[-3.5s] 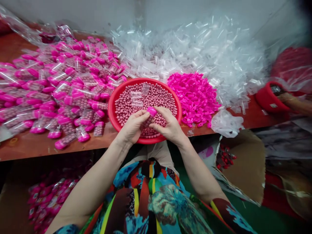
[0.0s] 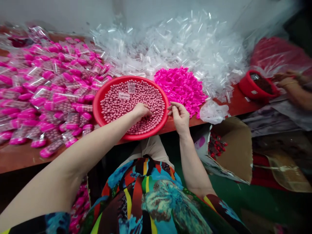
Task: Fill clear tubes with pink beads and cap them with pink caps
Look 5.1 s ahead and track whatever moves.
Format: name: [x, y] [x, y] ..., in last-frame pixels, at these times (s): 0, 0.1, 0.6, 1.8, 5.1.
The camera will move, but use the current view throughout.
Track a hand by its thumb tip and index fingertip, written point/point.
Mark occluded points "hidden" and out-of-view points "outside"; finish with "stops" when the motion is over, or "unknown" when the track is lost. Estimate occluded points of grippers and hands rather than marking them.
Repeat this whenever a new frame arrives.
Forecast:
clear plastic tube: [143, 109] [142, 109] [140, 110] [135, 115] hidden
left hand: [154, 114]/[151, 109] [155, 113]/[154, 109] [143, 112]/[141, 108] [136, 110]/[138, 109] unknown
right hand: [173, 107]/[171, 104] [177, 108]/[174, 106] [149, 109]/[141, 106] [140, 106]/[138, 108] unknown

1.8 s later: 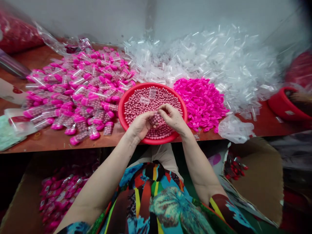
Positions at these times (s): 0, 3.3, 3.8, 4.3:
clear plastic tube: [156, 119] hidden [147, 113] [152, 115]

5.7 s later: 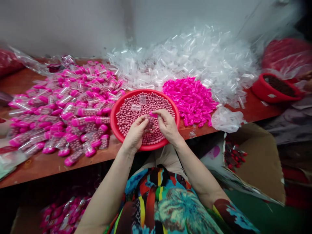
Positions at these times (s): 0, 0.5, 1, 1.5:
pink plastic cap: [153, 115] [150, 114] [149, 116] [144, 118]
right hand: [158, 115]/[152, 113] [155, 116]/[151, 114] [154, 118]/[149, 116] [150, 121]/[143, 118]

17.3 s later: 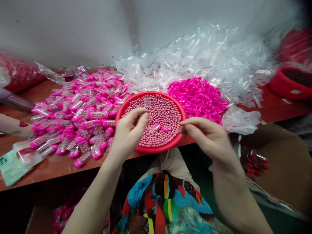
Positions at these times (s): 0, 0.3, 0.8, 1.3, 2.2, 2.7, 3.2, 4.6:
clear plastic tube: [154, 129] [157, 128] [153, 114] [150, 120] [151, 121] [154, 119] [153, 117] [145, 121]
pink plastic cap: [161, 127] [163, 128] [158, 111] [151, 108] [151, 108] [160, 111] [158, 111] [157, 116]
left hand: [147, 117]/[148, 113] [157, 131]/[155, 129] [159, 118]/[155, 109] [152, 117]/[150, 109] [151, 119]/[151, 114] [159, 117]/[158, 114] [157, 117]/[155, 115] [143, 112]/[146, 115]
right hand: [187, 127]/[179, 125] [161, 129]/[165, 128] [165, 117]/[160, 113] [168, 112]/[164, 112] [162, 131]/[160, 131] [163, 111]/[159, 108] [157, 113]/[156, 109] [157, 118]/[156, 118]

